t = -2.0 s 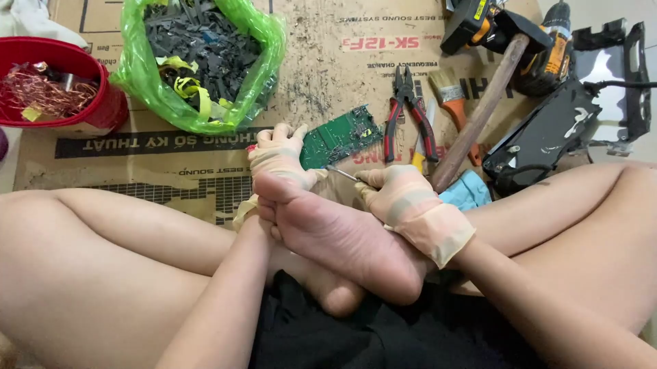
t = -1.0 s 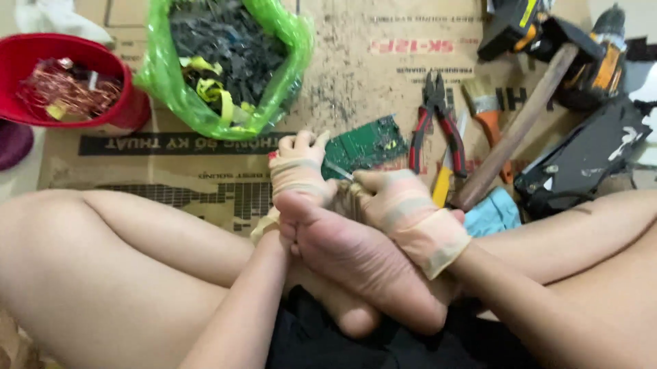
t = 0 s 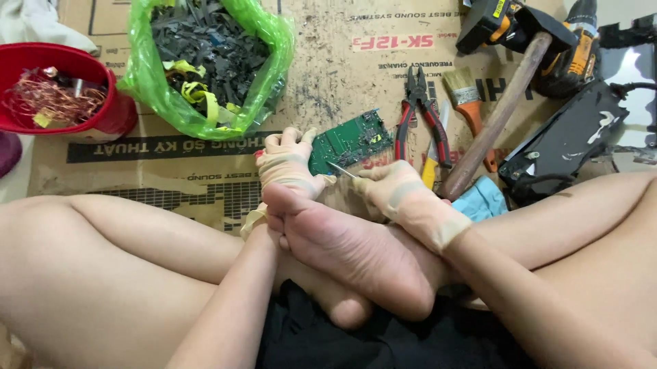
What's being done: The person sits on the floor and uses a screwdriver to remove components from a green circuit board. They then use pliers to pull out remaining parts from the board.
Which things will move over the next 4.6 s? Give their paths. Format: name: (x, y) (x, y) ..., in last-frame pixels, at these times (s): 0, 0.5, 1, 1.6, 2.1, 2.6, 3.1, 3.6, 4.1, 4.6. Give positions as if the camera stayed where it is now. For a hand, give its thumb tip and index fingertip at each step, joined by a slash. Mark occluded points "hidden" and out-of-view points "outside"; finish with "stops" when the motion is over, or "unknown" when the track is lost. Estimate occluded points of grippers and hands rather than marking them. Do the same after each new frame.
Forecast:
flat-bladed metal screwdriver: (351, 175) (383, 169) (372, 167) (381, 154) (378, 151) (373, 146) (373, 163) (366, 160) (363, 168) (374, 166)
left hand: (325, 180)/(313, 133) (331, 177)/(313, 129) (336, 170)/(315, 127) (335, 174)/(317, 127) (333, 173)/(316, 126) (332, 173)/(315, 126) (335, 173)/(318, 129) stops
right hand: (357, 187)/(355, 183) (385, 185)/(382, 167) (380, 187)/(375, 166) (397, 161)/(388, 153) (391, 159)/(383, 149) (387, 147)/(382, 146) (383, 177)/(376, 166) (368, 169)/(372, 169) (367, 185)/(375, 178) (380, 182)/(379, 166)

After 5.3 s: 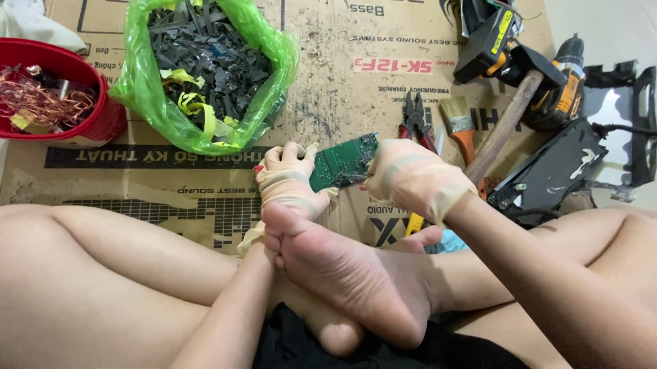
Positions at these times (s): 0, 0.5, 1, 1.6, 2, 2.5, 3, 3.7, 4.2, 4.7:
green circuit board: (333, 164) (332, 161) (329, 163) (344, 161) stops
flat-bladed metal screwdriver: (363, 177) (357, 182) (360, 168) (392, 182) (384, 177) (391, 169) (387, 171) (386, 172) (385, 176) (365, 170)
left hand: (330, 193)/(315, 148) (330, 188)/(312, 147) (331, 191)/(312, 147) (351, 189)/(340, 132) (352, 188)/(341, 135) (351, 191)/(341, 139) (354, 190)/(339, 139) (356, 189)/(345, 139) (354, 188)/(339, 138) (352, 182)/(338, 137)
right hand: (370, 184)/(375, 180) (355, 203)/(362, 194) (359, 178)/(361, 166) (395, 193)/(394, 179) (388, 199)/(389, 185) (394, 186)/(399, 173) (386, 183)/(384, 170) (404, 192)/(419, 193) (399, 194)/(402, 205) (359, 197)/(364, 201)

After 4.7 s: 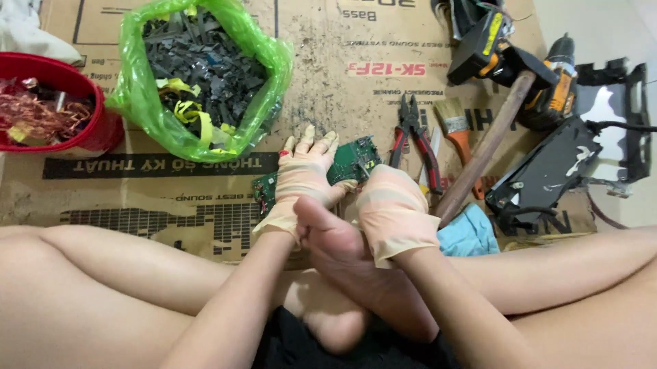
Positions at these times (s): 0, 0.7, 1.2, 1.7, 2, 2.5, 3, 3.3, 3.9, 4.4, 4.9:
flat-bladed metal screwdriver: (365, 173) (385, 182) (382, 177) (379, 170) (388, 179) (383, 177) (381, 169) (391, 182) (382, 177) (380, 180) (380, 172)
left hand: (352, 185)/(338, 140) (361, 189)/(338, 139) (361, 199)/(341, 140) (349, 189)/(339, 138) (353, 194)/(338, 143) (348, 187)/(335, 139) (344, 189)/(334, 140) (349, 188)/(334, 142) (358, 206)/(339, 145) (345, 193)/(332, 143) (345, 187)/(336, 141)
right hand: (359, 202)/(365, 205) (383, 192)/(393, 194) (389, 203)/(397, 196) (365, 190)/(373, 182) (384, 190)/(389, 182) (381, 189)/(379, 186) (379, 177)/(382, 176) (386, 197)/(393, 183) (384, 193)/(382, 186) (382, 192)/(380, 185) (371, 181)/(372, 173)

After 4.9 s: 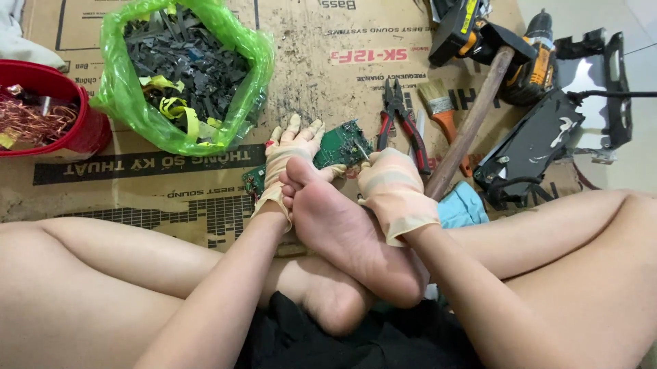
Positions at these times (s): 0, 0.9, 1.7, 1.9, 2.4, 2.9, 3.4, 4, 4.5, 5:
flat-bladed metal screwdriver: (365, 157) (360, 151) (365, 146) (365, 146) (378, 179) (368, 174) (365, 186) (366, 189) (362, 185) (367, 190)
left hand: (331, 172)/(320, 129) (331, 171)/(314, 131) (345, 186)/(323, 137) (353, 180)/(325, 132) (345, 180)/(326, 131) (347, 185)/(325, 137) (341, 186)/(323, 134) (342, 184)/(324, 133) (335, 185)/(323, 136) (341, 188)/(324, 138)
right hand: (356, 165)/(358, 159) (366, 155)/(370, 150) (368, 141)/(372, 134) (365, 141)/(370, 134) (380, 189)/(381, 179) (372, 187)/(370, 185) (372, 199)/(370, 186) (371, 204)/(369, 191) (371, 204)/(365, 195) (369, 201)/(368, 190)

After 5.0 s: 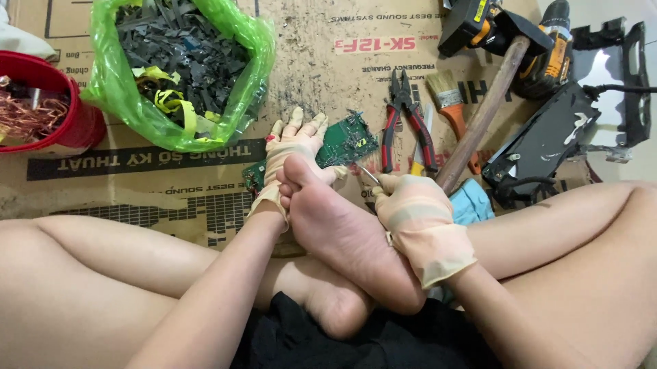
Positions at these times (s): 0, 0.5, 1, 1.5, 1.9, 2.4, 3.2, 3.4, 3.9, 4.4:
flat-bladed metal screwdriver: (374, 178) (374, 179) (378, 176) (377, 174) (373, 171) (369, 168) (370, 175) (373, 178) (375, 174) (365, 166)
right hand: (376, 190)/(375, 178) (374, 185)/(371, 186) (376, 190)/(374, 176) (378, 190)/(377, 175) (379, 188)/(378, 181) (370, 182)/(368, 176) (371, 184)/(370, 183) (374, 188)/(373, 182) (372, 185)/(378, 179) (369, 173)/(372, 164)

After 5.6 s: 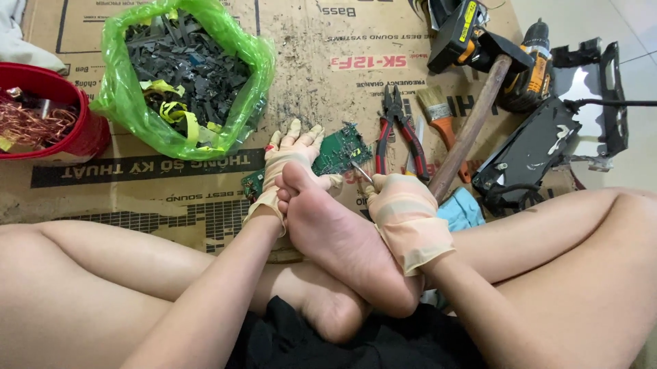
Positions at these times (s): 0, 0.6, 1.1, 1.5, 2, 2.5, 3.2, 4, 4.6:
green circuit board: (330, 153) (329, 154) (327, 149) (315, 158) (299, 159) (304, 161) (313, 160) (158, 79) (166, 101)
flat-bladed metal screwdriver: (368, 178) (370, 173) (354, 165) (375, 166) (381, 138) (390, 133) (392, 137) (314, 130) (226, 111)
left hand: (343, 189)/(325, 134) (345, 183)/(325, 133) (335, 177)/(319, 130) (304, 149)/(292, 112) (248, 180)/(250, 151) (245, 169)/(245, 165) (254, 179)/(255, 173) (149, 140)/(161, 138) (161, 128)/(168, 124)
right hand: (371, 188)/(369, 187) (380, 194)/(376, 178) (376, 180)/(367, 165) (376, 186)/(379, 164) (376, 159)/(375, 143) (390, 147)/(392, 135) (395, 148)/(396, 138) (317, 140)/(316, 125) (230, 136)/(232, 131)

